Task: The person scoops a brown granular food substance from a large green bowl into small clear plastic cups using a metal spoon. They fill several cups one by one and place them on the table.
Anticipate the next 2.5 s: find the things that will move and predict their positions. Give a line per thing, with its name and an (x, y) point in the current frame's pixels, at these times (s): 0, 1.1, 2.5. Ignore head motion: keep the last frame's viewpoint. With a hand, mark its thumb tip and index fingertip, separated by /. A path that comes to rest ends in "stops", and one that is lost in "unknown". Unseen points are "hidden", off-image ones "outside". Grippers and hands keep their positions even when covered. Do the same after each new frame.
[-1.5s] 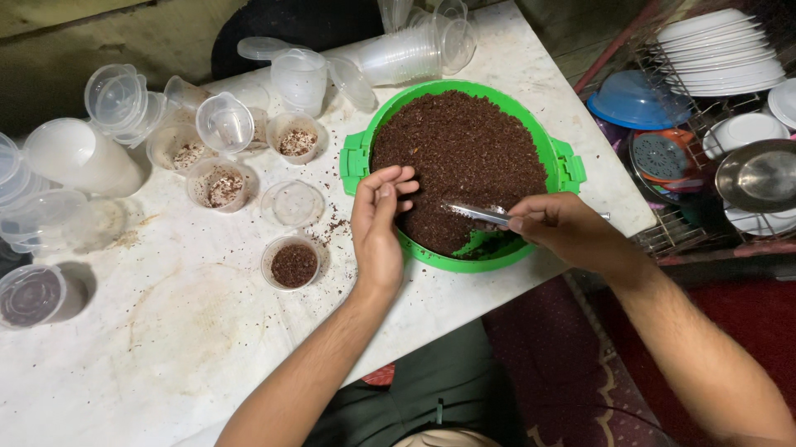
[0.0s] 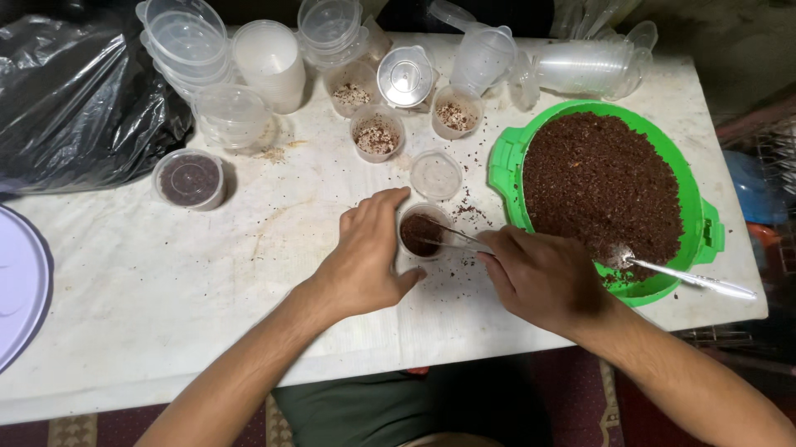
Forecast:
metal tweezers: (463, 238) (483, 244) (471, 224)
left hand: (410, 277)/(405, 193) (416, 260)/(413, 192) (422, 258)/(416, 197)
right hand: (485, 257)/(486, 241) (500, 254)/(496, 241) (458, 227)/(459, 219)

